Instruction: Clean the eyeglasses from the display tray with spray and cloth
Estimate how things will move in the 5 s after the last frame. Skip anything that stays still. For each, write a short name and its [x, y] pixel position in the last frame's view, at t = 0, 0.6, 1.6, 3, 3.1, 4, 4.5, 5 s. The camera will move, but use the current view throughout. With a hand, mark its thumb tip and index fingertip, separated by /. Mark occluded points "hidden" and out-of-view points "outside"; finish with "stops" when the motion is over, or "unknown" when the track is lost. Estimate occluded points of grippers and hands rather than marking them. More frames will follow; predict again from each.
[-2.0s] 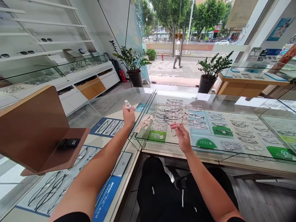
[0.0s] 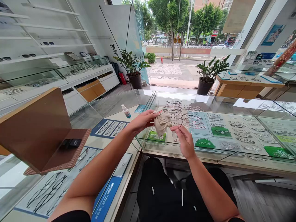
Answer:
beige cleaning cloth: [162, 123] [168, 125] [163, 122] [161, 125] [162, 124] [166, 125] [168, 127] [164, 128]
thin metal-framed eyeglasses: [174, 131] [169, 132] [168, 124] [168, 126] [167, 126] [171, 126] stops
left hand: [159, 115]/[157, 116] [170, 123]/[169, 125] [161, 116]/[163, 113] [162, 119]/[164, 117] [163, 118]/[164, 118] [161, 112]/[167, 115] [164, 118]/[167, 125] [165, 125]/[157, 131]
right hand: [177, 131]/[171, 132] [169, 132]/[164, 138] [177, 127]/[174, 131] [175, 132]/[175, 136] [173, 133]/[174, 137] [175, 133]/[174, 136] [178, 131]/[175, 133] [181, 130]/[179, 134]

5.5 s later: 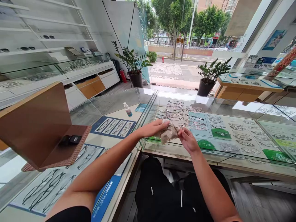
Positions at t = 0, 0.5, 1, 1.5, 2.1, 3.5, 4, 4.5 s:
beige cleaning cloth: [169, 133] [165, 136] [171, 132] [177, 128] [153, 117] [146, 122] stops
thin metal-framed eyeglasses: [175, 128] [175, 130] [175, 131] [178, 130] [157, 99] [152, 109] [151, 109] [151, 111]
right hand: [182, 131]/[180, 134] [182, 131]/[179, 135] [179, 133]/[177, 137] [177, 134]/[174, 136] [181, 130]/[179, 125] [186, 129]/[187, 123] [192, 126]/[195, 120] [192, 120]/[193, 118]

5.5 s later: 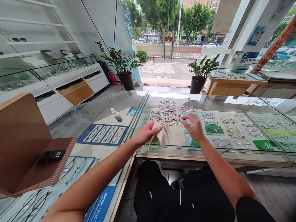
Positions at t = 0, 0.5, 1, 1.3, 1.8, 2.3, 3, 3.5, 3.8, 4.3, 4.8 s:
beige cleaning cloth: [156, 131] [164, 150] [165, 149] [167, 149] [168, 151] [169, 153] [145, 127] [138, 131] stops
thin metal-framed eyeglasses: [161, 123] [171, 133] [171, 134] [169, 134] [171, 136] [174, 133] [186, 138] [180, 145] [178, 148] [169, 134] [135, 116]
left hand: [162, 128]/[163, 126] [172, 138]/[173, 142] [172, 140]/[170, 141] [171, 137]/[173, 141] [173, 141]/[172, 142] [175, 145]/[174, 144] [144, 116]/[141, 124] [167, 139]/[164, 117] [174, 150]/[173, 133] [167, 138]/[161, 123] [129, 133]/[112, 105]
right hand: [183, 121]/[181, 121] [172, 137]/[169, 137] [172, 137]/[172, 137] [172, 135]/[171, 135] [172, 137]/[172, 137] [173, 136]/[173, 136] [191, 134]/[189, 136] [182, 143]/[181, 149] [181, 147]/[180, 154] [183, 141]/[175, 137] [153, 128]/[157, 107]

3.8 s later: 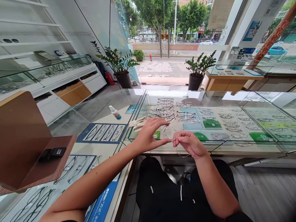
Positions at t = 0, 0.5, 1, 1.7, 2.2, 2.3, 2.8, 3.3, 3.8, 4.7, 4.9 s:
thin metal-framed eyeglasses: [176, 139] [166, 126] [132, 106] [120, 101] [123, 100] [124, 100] [128, 101] [134, 100] [137, 101] [144, 105] [144, 104]
left hand: [172, 142]/[170, 126] [164, 130]/[158, 116] [127, 122]/[110, 97] [117, 116]/[101, 91] [124, 116]/[102, 93] [125, 114]/[103, 93] [127, 115]/[106, 94] [132, 110]/[119, 93] [136, 114]/[119, 93] [140, 114]/[129, 98] [142, 116]/[129, 97]
right hand: [178, 138]/[178, 145] [180, 132]/[172, 129] [150, 117]/[153, 97] [140, 117]/[143, 88] [144, 112]/[146, 89] [145, 111]/[145, 90] [150, 110]/[150, 91] [151, 110]/[154, 92] [155, 109]/[157, 98] [158, 110]/[159, 100] [157, 112]/[157, 100]

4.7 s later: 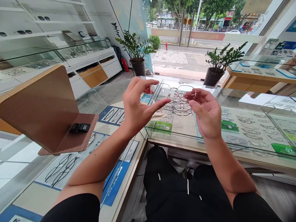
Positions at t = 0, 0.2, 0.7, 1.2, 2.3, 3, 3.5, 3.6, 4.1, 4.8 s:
thin metal-framed eyeglasses: [175, 93] [175, 93] [175, 96] [177, 105] [179, 114] [202, 101] [205, 102] [204, 102] [203, 103] [213, 94]
left hand: [171, 103]/[160, 84] [172, 105]/[160, 83] [173, 103]/[163, 84] [176, 114]/[175, 97] [180, 123]/[178, 104] [171, 114]/[165, 117] stops
right hand: [190, 102]/[190, 90] [188, 103]/[188, 90] [189, 104]/[192, 90] [183, 108]/[181, 105] [183, 112]/[183, 114] [206, 102]/[207, 104] [212, 99]/[210, 98] [211, 99]/[210, 99] [208, 98]/[208, 100] [219, 92]/[216, 92]

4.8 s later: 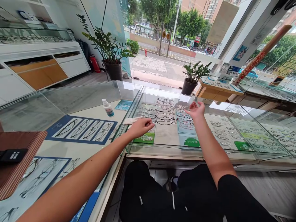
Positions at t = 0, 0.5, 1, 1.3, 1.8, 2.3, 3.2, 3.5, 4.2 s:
thin metal-framed eyeglasses: [193, 104] [190, 101] [191, 101] [191, 101] [191, 101] [192, 102] [183, 123] [177, 132] [168, 134]
right hand: [198, 102]/[196, 102] [193, 100]/[191, 102] [193, 101]/[192, 102] [194, 102]/[193, 103] [195, 102]/[195, 102] [196, 101]/[196, 102] [193, 115]/[193, 116] [187, 125]/[186, 126] [178, 130]/[175, 132]

